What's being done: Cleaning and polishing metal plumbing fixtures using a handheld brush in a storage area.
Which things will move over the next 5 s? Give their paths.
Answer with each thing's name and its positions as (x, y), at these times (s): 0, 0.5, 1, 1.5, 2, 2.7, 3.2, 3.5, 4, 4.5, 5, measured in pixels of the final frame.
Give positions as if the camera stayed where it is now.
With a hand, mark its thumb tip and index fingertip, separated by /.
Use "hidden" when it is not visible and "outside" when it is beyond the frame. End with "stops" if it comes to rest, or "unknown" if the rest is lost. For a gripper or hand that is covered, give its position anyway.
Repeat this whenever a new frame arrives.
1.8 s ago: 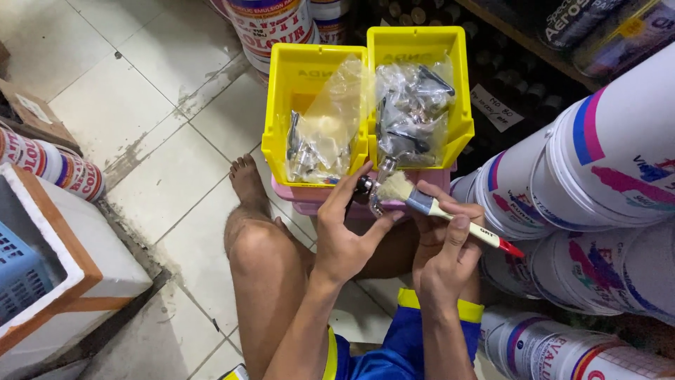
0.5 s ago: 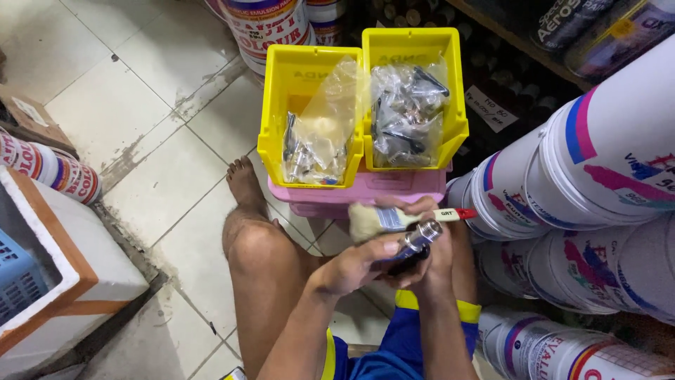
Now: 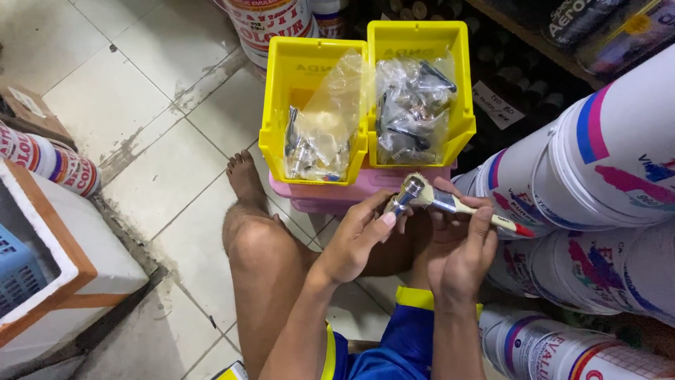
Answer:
chrome faucet with black handle: (401, 202) (394, 195) (382, 191) (376, 188) (383, 189) (386, 182) (390, 181) (390, 182) (379, 182) (372, 178) (373, 178)
paintbrush with red-tipped cream handle: (467, 208) (462, 214) (454, 225) (454, 225) (459, 243) (473, 236) (458, 231) (463, 232) (466, 227) (442, 236) (439, 238)
left hand: (391, 217)/(411, 213) (395, 208)/(397, 194) (384, 208)/(374, 188) (377, 205)/(366, 187) (384, 209)/(372, 189) (383, 201)/(384, 177) (386, 208)/(386, 176) (382, 211)/(383, 178) (381, 195)/(378, 175) (364, 201)/(369, 171) (365, 202)/(370, 172)
right hand: (495, 213)/(468, 207) (483, 217)/(460, 210) (460, 225)/(451, 219) (454, 222)/(449, 218) (464, 245)/(455, 235) (485, 239)/(473, 224) (466, 241)/(454, 222) (470, 241)/(458, 224) (472, 226)/(454, 217) (441, 234)/(432, 225) (437, 236)/(430, 227)

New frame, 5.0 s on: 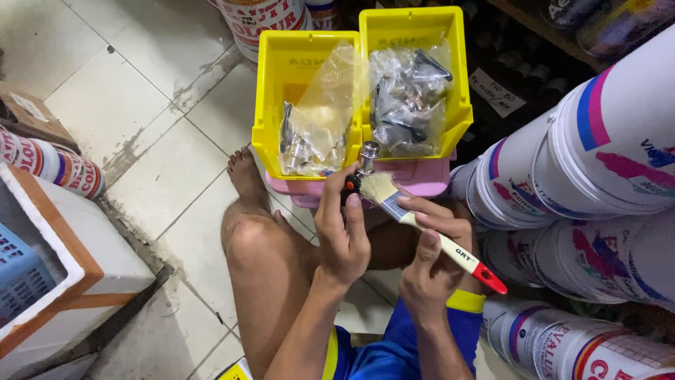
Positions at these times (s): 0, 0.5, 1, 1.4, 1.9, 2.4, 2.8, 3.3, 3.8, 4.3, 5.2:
chrome faucet with black handle: (362, 172) (384, 176) (384, 182) (365, 172) (358, 166) (357, 167) (358, 164) (363, 166) (356, 164) (377, 168) (381, 176)
paintbrush with red-tipped cream handle: (430, 231) (455, 227) (455, 226) (435, 219) (426, 216) (430, 215) (421, 217) (430, 220) (418, 220) (438, 229) (443, 234)
left hand: (354, 197)/(359, 166) (379, 203)/(380, 170) (383, 205)/(384, 171) (362, 194)/(365, 165) (345, 184)/(355, 156) (351, 183)/(359, 161) (346, 178)/(354, 159) (358, 183)/(364, 161) (345, 183)/(352, 160) (361, 185)/(377, 166) (368, 189)/(383, 186)
right hand: (428, 229)/(421, 220) (464, 230)/(451, 217) (465, 232)/(454, 215) (443, 221)/(431, 211) (434, 212)/(411, 208) (427, 212)/(414, 207) (415, 213)/(403, 209) (431, 216)/(415, 211) (416, 219)/(399, 211) (441, 229)/(424, 213) (435, 228)/(431, 217)

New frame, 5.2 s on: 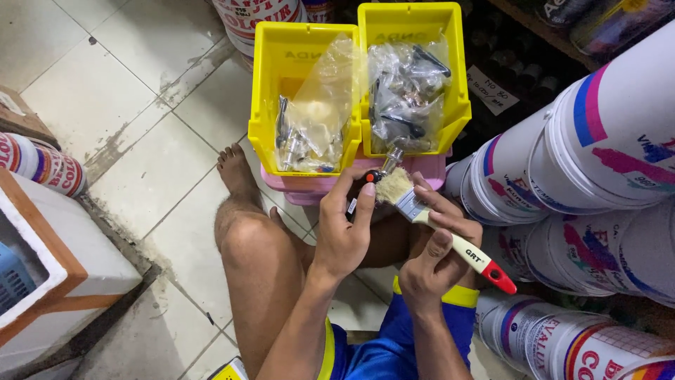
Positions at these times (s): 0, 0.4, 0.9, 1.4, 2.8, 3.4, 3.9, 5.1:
chrome faucet with black handle: (381, 172) (382, 178) (378, 176) (359, 171) (395, 180) (379, 167) (384, 171) (397, 197)
paintbrush with red-tipped cream handle: (444, 230) (449, 229) (439, 227) (424, 225) (460, 226) (436, 220) (438, 226) (452, 236)
left hand: (369, 185)/(382, 182) (373, 189)/(385, 189) (369, 188)/(381, 181) (348, 177)/(365, 175) (390, 192)/(401, 168) (365, 181)/(381, 158) (375, 181)/(390, 156) (391, 220)/(401, 195)
right hand: (437, 224)/(431, 213) (452, 231)/(440, 215) (442, 229)/(430, 218) (420, 218)/(405, 216) (467, 228)/(451, 214) (434, 217)/(417, 213) (427, 220)/(412, 216) (447, 238)/(446, 224)

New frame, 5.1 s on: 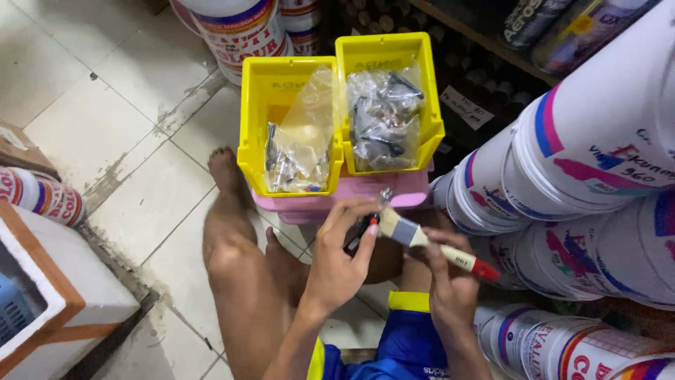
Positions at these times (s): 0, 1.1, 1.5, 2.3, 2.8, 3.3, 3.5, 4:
chrome faucet with black handle: (378, 211) (343, 254) (347, 259) (349, 233) (349, 223) (346, 217) (344, 217) (353, 219)
paintbrush with red-tipped cream handle: (436, 247) (426, 288) (414, 302) (439, 276) (436, 271) (427, 264) (430, 262) (422, 283)
left hand: (373, 232)/(381, 209) (350, 278)/(332, 232) (354, 289)/(343, 246) (355, 261)/(345, 215) (353, 252)/(344, 206) (350, 245)/(340, 202) (350, 246)/(339, 203) (355, 249)/(349, 210)
right hand: (431, 249)/(430, 235) (418, 296)/(411, 289) (404, 311)/(397, 306) (428, 286)/(424, 277) (418, 277)/(414, 271) (407, 270)/(404, 264) (414, 267)/(408, 265) (400, 296)/(389, 283)

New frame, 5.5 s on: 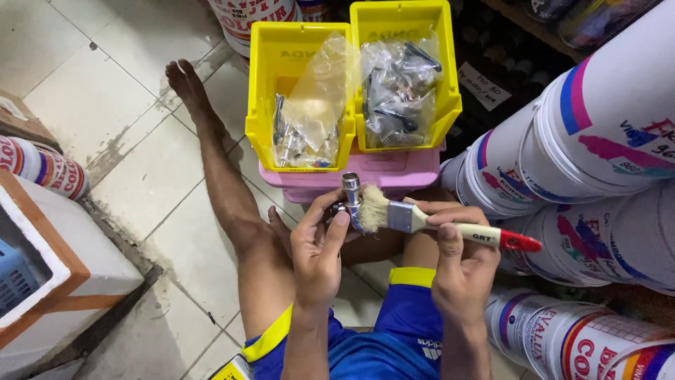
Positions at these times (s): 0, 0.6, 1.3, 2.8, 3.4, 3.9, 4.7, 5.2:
chrome faucet with black handle: (351, 203) (342, 219) (343, 223) (343, 218) (345, 216) (367, 211) (349, 191) (339, 196)
paintbrush with red-tipped cream handle: (448, 226) (433, 226) (437, 239) (435, 236) (426, 231) (454, 243) (426, 227) (427, 234)
left hand: (344, 219)/(348, 189) (372, 238)/(375, 190) (318, 222)/(378, 184) (312, 222)/(349, 183) (314, 224)/(339, 191) (347, 208)/(375, 206) (349, 211)/(347, 197) (343, 220)/(331, 197)
right hand: (440, 226)/(433, 221) (436, 227)/(422, 226) (431, 240)/(418, 240) (430, 235)/(420, 232) (429, 229)/(412, 228) (440, 237)/(437, 233) (410, 228)/(405, 227) (416, 235)/(409, 231)

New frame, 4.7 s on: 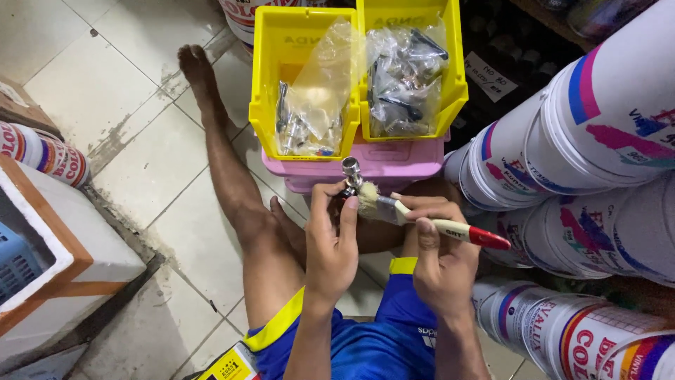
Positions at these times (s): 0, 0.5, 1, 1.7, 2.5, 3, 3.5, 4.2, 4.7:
chrome faucet with black handle: (352, 182) (342, 187) (334, 190) (336, 187) (322, 191) (331, 194) (350, 212) (357, 218) (353, 220)
paintbrush with red-tipped cream handle: (430, 218) (432, 225) (440, 225) (439, 225) (411, 231) (430, 229) (435, 233) (428, 242) (429, 250)
left hand: (353, 202)/(350, 188) (346, 211)/(335, 188) (339, 217)/(325, 202) (342, 215)/(327, 201) (326, 215)/(313, 186) (341, 211)/(324, 184) (357, 220)/(356, 211) (358, 229)/(369, 221) (352, 228)/(352, 227)
right hand: (415, 219)/(409, 218) (421, 226)/(414, 222) (434, 225)/(427, 220) (428, 231)/(423, 222) (398, 234)/(392, 234) (418, 236)/(414, 230) (422, 230)/(415, 224) (400, 236)/(398, 238) (401, 249)/(398, 241)

